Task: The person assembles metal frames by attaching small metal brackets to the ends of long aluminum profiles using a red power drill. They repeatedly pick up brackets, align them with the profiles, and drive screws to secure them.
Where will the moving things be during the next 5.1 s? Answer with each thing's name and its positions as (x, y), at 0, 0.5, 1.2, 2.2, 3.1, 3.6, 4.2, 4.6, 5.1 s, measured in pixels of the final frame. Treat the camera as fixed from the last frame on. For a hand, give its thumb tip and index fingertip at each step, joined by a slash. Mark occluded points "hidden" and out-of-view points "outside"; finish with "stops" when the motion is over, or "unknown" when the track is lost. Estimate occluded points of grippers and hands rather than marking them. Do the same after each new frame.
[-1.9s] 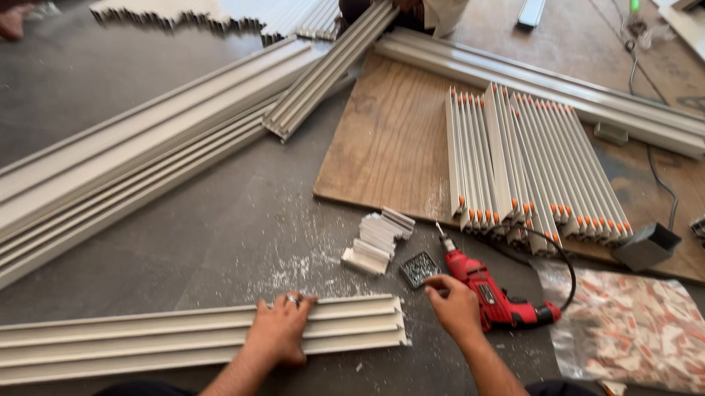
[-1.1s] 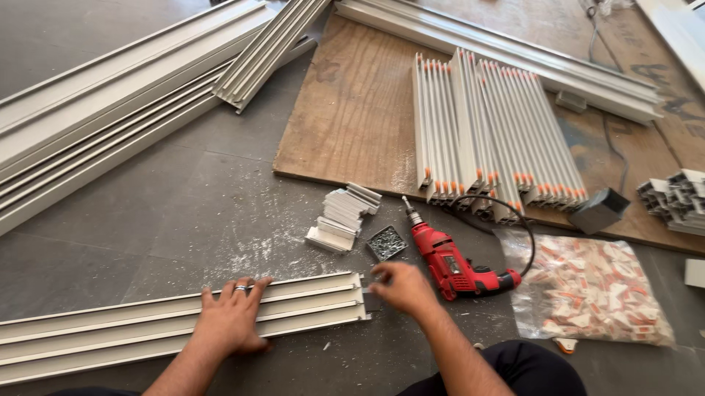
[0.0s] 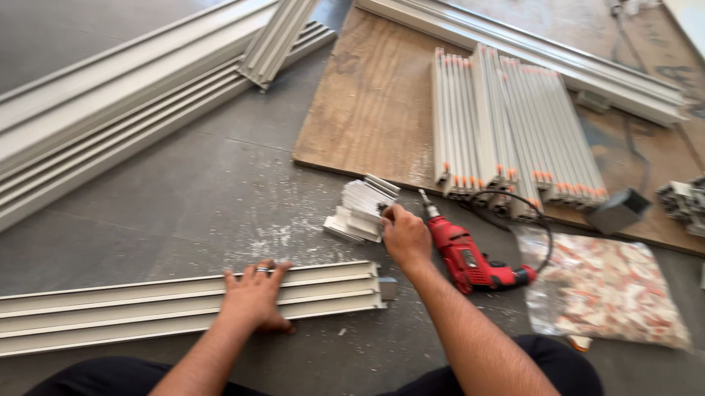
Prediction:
small aluminum bracket: (391, 216) (430, 243) (391, 295) (389, 278) (377, 273) (406, 272) (387, 280) (382, 283) (380, 284)
left hand: (290, 335)/(287, 261) (311, 329)/(303, 256) (305, 323)/(304, 260) (319, 324)/(310, 259) (358, 299)/(363, 297) (357, 335)/(362, 321) (320, 317)/(323, 257) (323, 319)/(326, 257) (387, 317)/(369, 255)
right hand: (385, 219)/(387, 217) (438, 246)/(435, 243) (396, 300)/(402, 296) (398, 274)/(398, 266) (383, 270)/(384, 263) (413, 268)/(418, 263) (392, 277)/(398, 266) (383, 279)/(385, 270) (391, 296)/(388, 276)

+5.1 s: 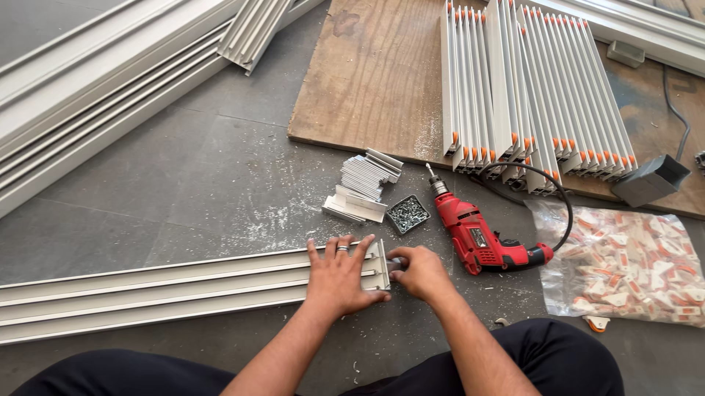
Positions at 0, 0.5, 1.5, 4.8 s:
right hand: (393, 277)/(391, 256) (391, 276)/(384, 255) (391, 259)/(380, 248) outside

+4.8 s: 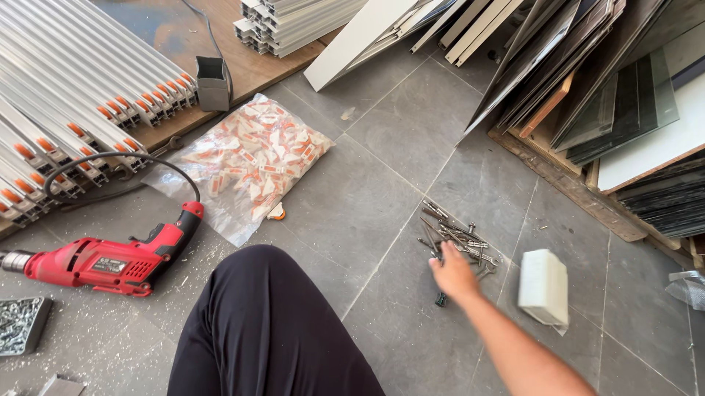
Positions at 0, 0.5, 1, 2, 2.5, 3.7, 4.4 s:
red power drill: (108, 265) (108, 265) (108, 265) (108, 265) (108, 265) (139, 284) (118, 291)
small screw: hidden hidden hidden (15, 331) (43, 257) (48, 292) (31, 314)
right hand: (433, 258)/(443, 240) (464, 259)/(463, 245) (396, 236)/(400, 205) (13, 332)/(22, 325) (35, 260)/(56, 254) (36, 297)/(54, 281) (32, 322)/(41, 295)

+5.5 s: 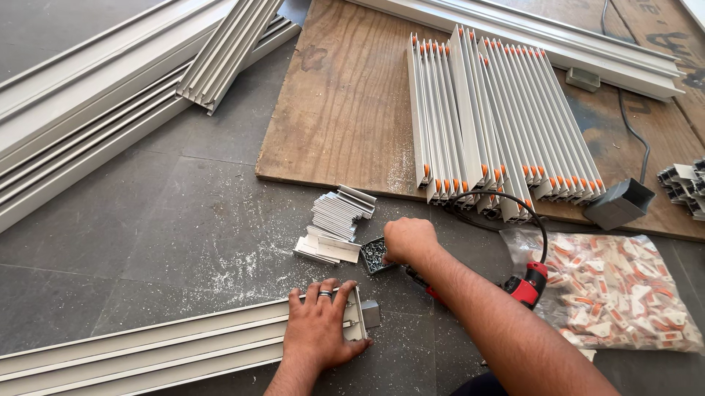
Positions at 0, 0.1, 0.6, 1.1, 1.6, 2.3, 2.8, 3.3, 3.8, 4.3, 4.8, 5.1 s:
red power drill: (465, 295) (467, 295) (474, 300) (473, 294) (498, 267) (469, 300) (396, 283) (383, 275) (376, 277) (369, 282) (368, 284) (361, 283)
right hand: (386, 264)/(397, 245) (390, 266)/(404, 251) (503, 358)/(471, 289) (495, 326)/(469, 286) (521, 321)/(515, 255) (466, 323)/(459, 271) (384, 310)/(381, 256) (381, 311)/(374, 257) (381, 312)/(361, 261) (383, 308)/(351, 269) (384, 301)/(350, 267) (378, 299)/(344, 270)

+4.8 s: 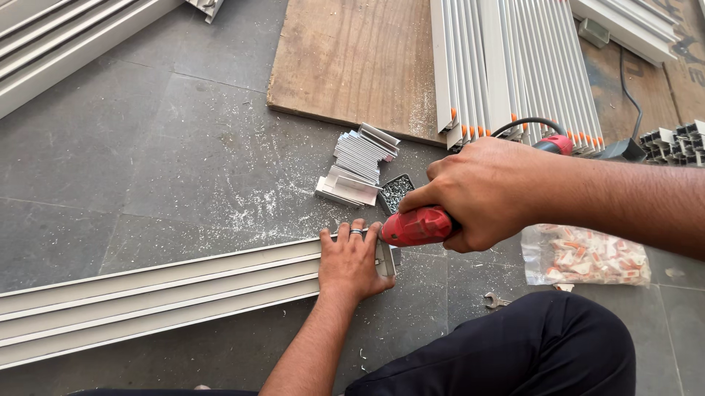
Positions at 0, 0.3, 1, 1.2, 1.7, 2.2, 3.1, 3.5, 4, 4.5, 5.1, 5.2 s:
red power drill: (424, 224) (418, 223) (423, 223) (423, 222) (421, 222) (423, 220) (427, 208) (434, 213) (429, 217) (440, 217) (444, 219) (434, 216)
right hand: (452, 242)/(404, 206) (447, 240)/(399, 208) (451, 240)/(416, 207) (447, 240)/(413, 208) (449, 239)/(415, 210) (447, 242)/(415, 204) (442, 243)/(430, 194) (466, 247)/(430, 192) (453, 247)/(432, 201) (440, 247)/(420, 198) (440, 243)/(431, 200) (444, 243)/(431, 200)

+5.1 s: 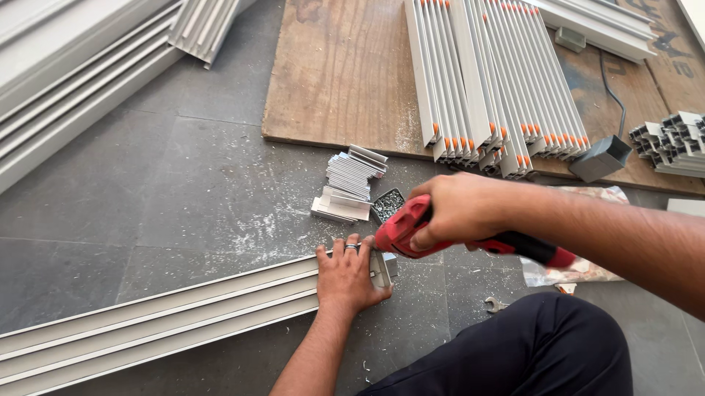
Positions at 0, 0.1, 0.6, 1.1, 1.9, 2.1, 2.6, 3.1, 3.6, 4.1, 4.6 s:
red power drill: (421, 227) (411, 225) (387, 246) (488, 227) (492, 184) (487, 190) (490, 191) (439, 229) (426, 245) (485, 235) (457, 254)
small screw: hidden hidden hidden hidden hidden (386, 194) (384, 194) (306, 188) (301, 210) (362, 233) hidden
left hand: (390, 293)/(366, 235) (390, 293)/(365, 236) (389, 295)/(363, 238) (382, 302)/(354, 225) (377, 222)/(370, 203) (379, 205)/(380, 203) (390, 195)/(381, 191) (295, 191)/(304, 193) (295, 215)/(297, 212) (394, 297)/(351, 228) (388, 282)/(352, 230)
right hand: (417, 250)/(409, 211) (420, 249)/(409, 211) (423, 259)/(383, 248) (472, 248)/(467, 211) (519, 193)/(490, 176) (511, 196)/(480, 182) (513, 196)/(477, 185) (466, 236)/(432, 220) (447, 261)/(421, 220) (503, 254)/(479, 214) (462, 283)/(438, 229)

